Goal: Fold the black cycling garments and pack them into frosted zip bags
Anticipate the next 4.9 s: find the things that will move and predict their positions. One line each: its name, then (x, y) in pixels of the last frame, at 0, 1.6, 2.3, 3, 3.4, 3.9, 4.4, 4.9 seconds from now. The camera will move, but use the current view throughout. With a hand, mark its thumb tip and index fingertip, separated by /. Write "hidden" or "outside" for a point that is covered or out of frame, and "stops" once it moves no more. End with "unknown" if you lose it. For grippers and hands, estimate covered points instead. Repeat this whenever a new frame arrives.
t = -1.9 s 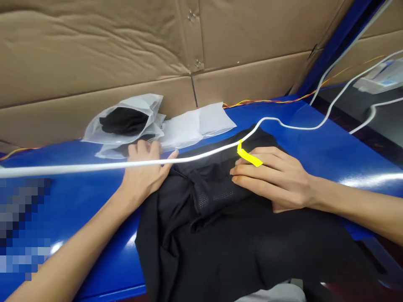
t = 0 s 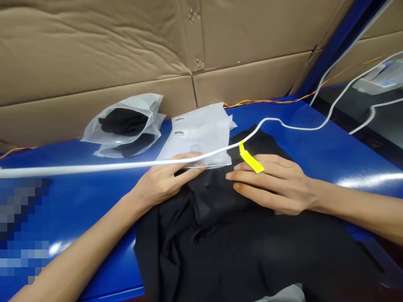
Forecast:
small black mesh cycling garment: (219, 196) (221, 209) (218, 214) (209, 210) (207, 204) (212, 203) (213, 204) (215, 201)
frosted zip bag with barcode: (194, 147) hidden (212, 154) (218, 152) (215, 148) stops
right hand: (254, 193)/(235, 192) (247, 196)/(237, 199) (243, 213)/(241, 217) (237, 200)/(234, 204) (240, 189)/(229, 191) (240, 191)/(226, 193) (250, 187)/(226, 191) (247, 184)/(229, 185)

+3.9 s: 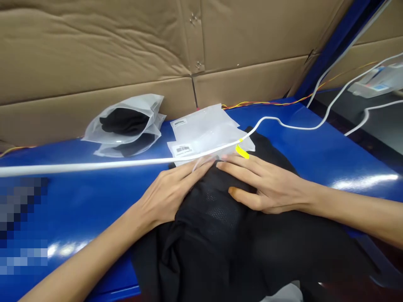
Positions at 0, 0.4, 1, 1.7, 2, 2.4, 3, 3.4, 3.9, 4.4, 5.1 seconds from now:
small black mesh cycling garment: (211, 201) (211, 203) (213, 200) (220, 199) (225, 192) (233, 178) (236, 176) (234, 176) (224, 172) (212, 168) (213, 157)
frosted zip bag with barcode: (211, 148) (209, 147) (212, 148) (212, 147) (213, 149) (210, 150) (217, 154) (216, 153) (215, 157) (208, 157) (211, 152)
left hand: (204, 195)/(218, 161) (203, 193)/(212, 161) (205, 192)/(215, 163) (196, 197)/(213, 164) (192, 180)/(197, 179) (197, 183)/(213, 170) (208, 190)/(221, 182) (207, 189)/(219, 184) (209, 188)/(226, 176) (201, 186)/(215, 170) (194, 177)/(226, 161)
right hand: (238, 190)/(225, 192) (249, 186)/(225, 190) (246, 183)/(228, 184) (252, 176)/(226, 165) (254, 168)/(227, 160) (247, 168)/(227, 151) (254, 164)/(230, 160) (248, 168)/(215, 170) (249, 168)/(226, 152) (240, 166)/(227, 160) (238, 174)/(218, 168)

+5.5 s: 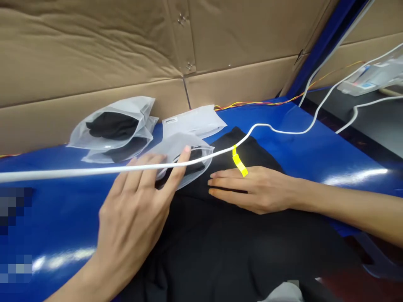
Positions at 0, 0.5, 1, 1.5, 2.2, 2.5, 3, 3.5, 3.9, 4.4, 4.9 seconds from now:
small black mesh cycling garment: (179, 164) (137, 166) (92, 191) (89, 199) stops
black cycling garment with orange logo: (228, 232) (228, 232) (228, 232) (228, 232) (228, 210) (224, 207) (224, 213) (232, 180) (220, 173) (221, 176) (221, 182)
frosted zip bag with barcode: (176, 159) (136, 161) (93, 185) (90, 190) stops
left hand: (167, 181)/(188, 149) (142, 177)/(161, 154) (128, 176)/(145, 164) (147, 187)/(157, 156) (184, 270)/(196, 263) (191, 255)/(203, 250) (150, 298)/outside (171, 171)/(181, 168) (179, 174)/(175, 166) (170, 169)/(171, 168) (175, 171)/(177, 170)
right hand: (232, 195)/(213, 193) (232, 200)/(216, 193) (235, 188)/(220, 181) (236, 187)/(221, 179) (307, 294)/(270, 248) (285, 242)/(287, 237) (284, 244)/(297, 278) (285, 180)/(251, 183) (247, 156)/(238, 150) (247, 147)/(244, 149) (244, 165)/(238, 152)

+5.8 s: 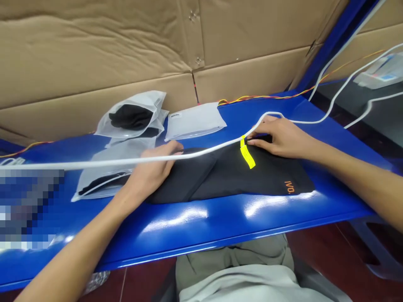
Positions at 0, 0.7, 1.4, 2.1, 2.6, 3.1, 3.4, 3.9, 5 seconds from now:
black cycling garment with orange logo: (225, 173) (230, 177) (226, 172) (214, 171) (201, 167) (202, 167) (204, 168) (210, 167) (218, 167)
left hand: (177, 153)/(181, 155) (200, 185)/(211, 171) (202, 189)/(215, 167) unknown
right hand: (247, 144)/(246, 145) (247, 146)/(246, 146) (252, 145)/(234, 139) (242, 199)/(213, 151) (228, 174)/(214, 150) (236, 166)/(219, 146) (235, 161)/(220, 148) (247, 156)/(220, 151) (233, 154)/(235, 141)

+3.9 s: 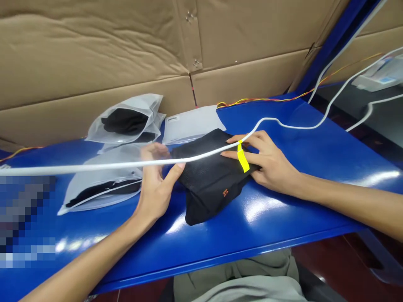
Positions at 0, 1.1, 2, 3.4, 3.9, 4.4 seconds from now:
black cycling garment with orange logo: (211, 174) (220, 175) (221, 169) (217, 168) (232, 163) (224, 185)
frosted zip bag with barcode: (193, 125) (193, 125) (193, 125) (193, 125) (198, 130) (205, 134)
left hand: (183, 160)/(170, 151) (225, 223)/(234, 180) (214, 196)/(223, 181) (205, 181)/(202, 143) (202, 178)/(195, 147) (189, 165)/(194, 154)
right hand: (250, 162)/(221, 158) (236, 161)/(237, 146) (236, 170)/(234, 149) (238, 174)/(227, 165) (249, 171)/(242, 158) (246, 194)/(230, 176)

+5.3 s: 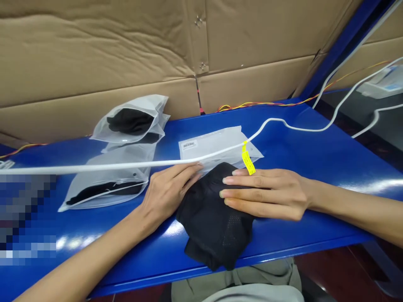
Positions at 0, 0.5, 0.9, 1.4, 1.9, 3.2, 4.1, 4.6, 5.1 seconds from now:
black cycling garment with orange logo: (215, 214) (213, 219) (217, 205) (221, 191) (232, 183) (226, 174) (218, 167) (218, 168) (215, 170)
frosted zip bag with barcode: (219, 149) (225, 151) (219, 146) (224, 148) (214, 151) (210, 152) (209, 152) (207, 151) (205, 152)
left hand: (198, 174)/(202, 169) (197, 178)/(207, 166) (201, 186)/(210, 165) (196, 173)/(201, 165) (202, 181)/(213, 176) (205, 182)/(216, 166) (203, 183)/(213, 180) (205, 185)/(217, 181) (203, 184)/(213, 186)
right hand: (241, 202)/(228, 207) (247, 195)/(226, 194) (246, 177)/(223, 172) (250, 170)/(230, 170) (249, 166)/(231, 153) (229, 175)/(226, 156) (233, 188)/(222, 176) (234, 188)/(226, 178) (235, 186)/(227, 177)

